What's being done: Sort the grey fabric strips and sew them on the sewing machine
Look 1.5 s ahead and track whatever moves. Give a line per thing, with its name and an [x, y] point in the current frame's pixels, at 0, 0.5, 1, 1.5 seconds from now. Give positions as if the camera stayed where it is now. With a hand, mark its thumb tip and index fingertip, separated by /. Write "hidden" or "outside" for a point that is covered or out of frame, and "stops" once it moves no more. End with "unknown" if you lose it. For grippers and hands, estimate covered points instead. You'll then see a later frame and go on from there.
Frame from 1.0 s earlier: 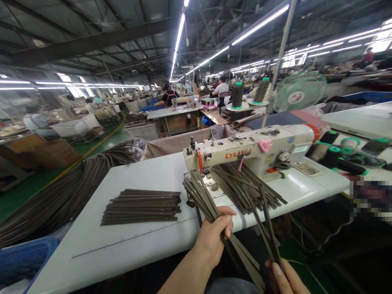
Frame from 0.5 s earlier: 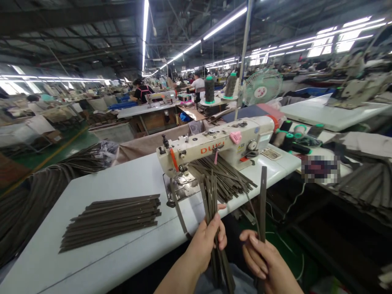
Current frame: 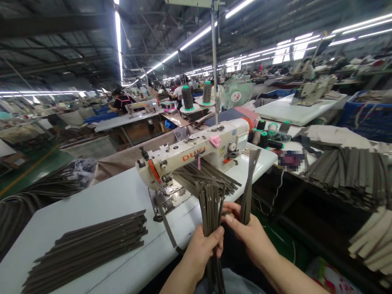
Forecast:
small bunch of grey fabric strips: [247, 200] [247, 189] [245, 193] [240, 198]
left hand: [223, 224]/[223, 237] [226, 229]/[232, 241] [227, 227]/[230, 249] [231, 229]/[231, 254]
right hand: [226, 214]/[223, 205] [225, 206]/[222, 201] [224, 209]/[226, 206] [220, 215]/[219, 209]

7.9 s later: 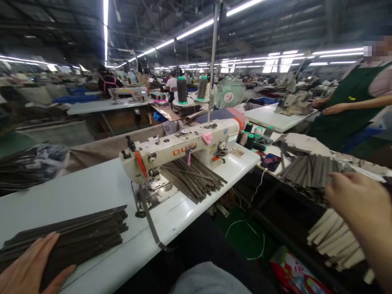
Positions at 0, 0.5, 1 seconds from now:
stack of dark grey fabric strips: [66, 245] [66, 245] [51, 255]

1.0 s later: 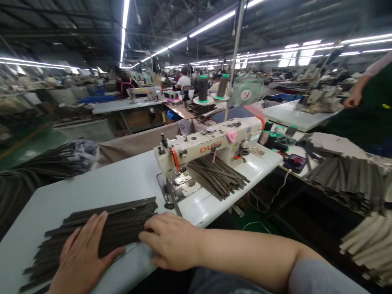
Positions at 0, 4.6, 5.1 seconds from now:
stack of dark grey fabric strips: [98, 235] hidden [358, 176]

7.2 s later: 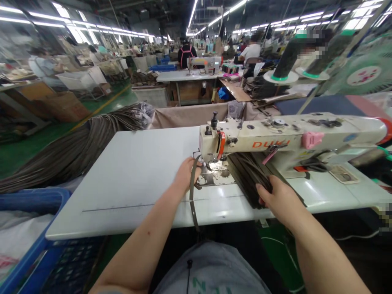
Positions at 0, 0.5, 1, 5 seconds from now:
handful of grey fabric strips: [256, 181] [255, 198] [235, 209] hidden
single grey fabric strip: [192, 193] [194, 190] [200, 192] hidden
left hand: [197, 169]/[202, 166] [198, 165]/[201, 161] [202, 159]/[206, 156] unknown
right hand: [256, 184]/[259, 186] [253, 213]/[249, 213] [230, 224]/[231, 234] unknown

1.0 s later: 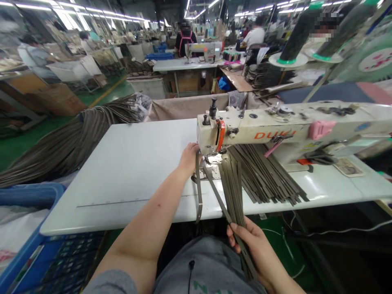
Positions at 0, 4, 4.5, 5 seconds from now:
single grey fabric strip: [199, 186] hidden [195, 178] [196, 176]

